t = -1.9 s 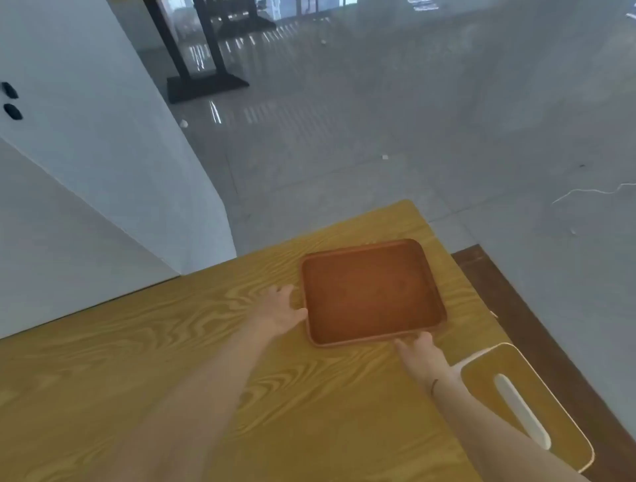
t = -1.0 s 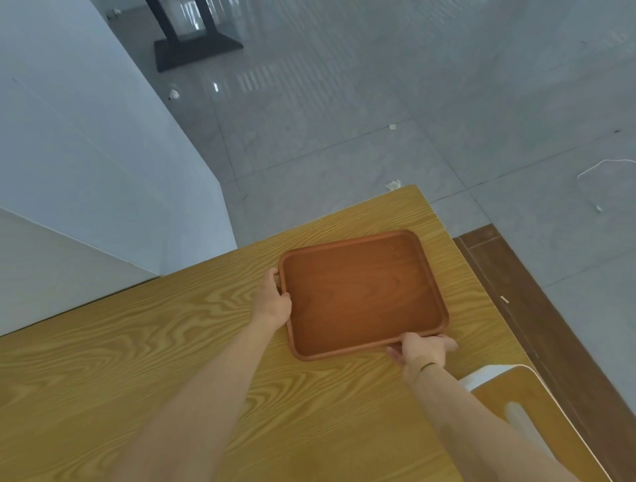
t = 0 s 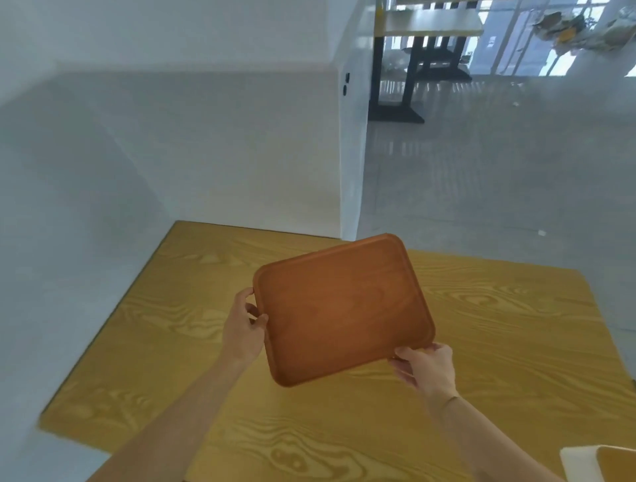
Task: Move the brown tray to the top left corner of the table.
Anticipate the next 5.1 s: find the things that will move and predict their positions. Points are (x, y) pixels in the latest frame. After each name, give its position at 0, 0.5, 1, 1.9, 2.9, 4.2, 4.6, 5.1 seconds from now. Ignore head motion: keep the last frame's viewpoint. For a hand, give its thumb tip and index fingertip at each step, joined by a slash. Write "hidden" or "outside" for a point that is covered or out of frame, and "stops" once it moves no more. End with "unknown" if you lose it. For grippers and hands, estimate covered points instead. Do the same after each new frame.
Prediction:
brown rectangular tray: (343, 309) (198, 344) (203, 312) (273, 280) (291, 267) stops
left hand: (257, 318)/(250, 291) (105, 369)/(91, 340) (122, 327)/(112, 301) (220, 262)/(222, 245) (246, 251)/(248, 238) (239, 285)/(235, 262) (237, 275)/(237, 257) (270, 314)/(284, 300)
right hand: (392, 352)/(417, 343) (263, 377)/(278, 370) (257, 346)/(269, 342) (305, 325)/(311, 331) (312, 302)/(325, 315) (316, 302)/(342, 285) (311, 297)/(331, 292) (322, 361)/(337, 356)

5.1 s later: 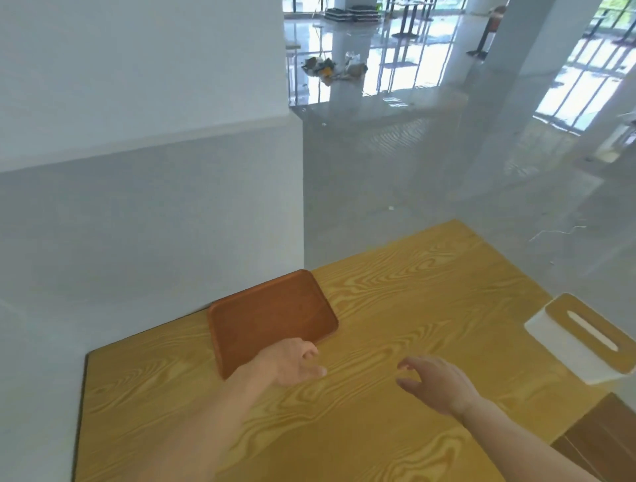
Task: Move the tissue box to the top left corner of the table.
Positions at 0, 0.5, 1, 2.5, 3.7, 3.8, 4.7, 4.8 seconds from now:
white tissue box with wooden lid: (583, 337) (583, 337) (583, 337) (583, 336) (544, 388) (525, 406) outside outside
left hand: (328, 369)/(318, 351) (522, 445)/(496, 410) (578, 434)/(563, 409) (554, 337)/(589, 303) (554, 434)/(504, 351) (541, 453)/(486, 367) outside outside
right hand: (396, 375)/(397, 363) outside/(612, 469) outside (583, 360)/(623, 327) (581, 420)/(539, 338) (566, 434)/(519, 351) outside outside

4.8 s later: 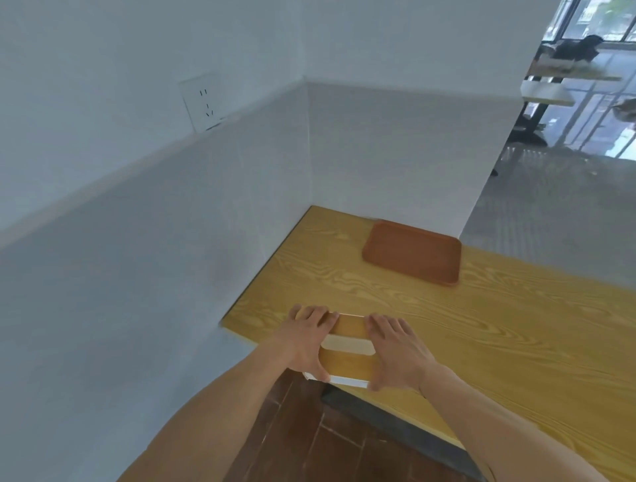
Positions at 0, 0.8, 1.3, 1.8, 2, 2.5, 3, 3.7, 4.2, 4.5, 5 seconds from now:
white tissue box with wooden lid: (348, 349) (332, 264) (324, 233) (324, 221) (324, 220) (323, 217) (322, 212) (322, 200) (321, 195) stops
left hand: (329, 376)/(336, 309) (317, 292)/(325, 249) (310, 256)/(321, 224) (310, 244)/(323, 216) (311, 244)/(323, 216) (308, 260)/(314, 230) (307, 253)/(312, 227) (313, 230)/(314, 215) (312, 223)/(313, 209) (313, 221)/(314, 207) (314, 219)/(316, 204)
right hand: (366, 384)/(367, 310) (345, 295)/(348, 250) (332, 264)/(341, 227) (330, 250)/(340, 220) (330, 250)/(339, 220) (328, 255)/(338, 241) (330, 252)/(337, 233) (332, 234)/(335, 216) (332, 228)/(334, 211) (332, 224)/(334, 208) (333, 223)/(335, 206)

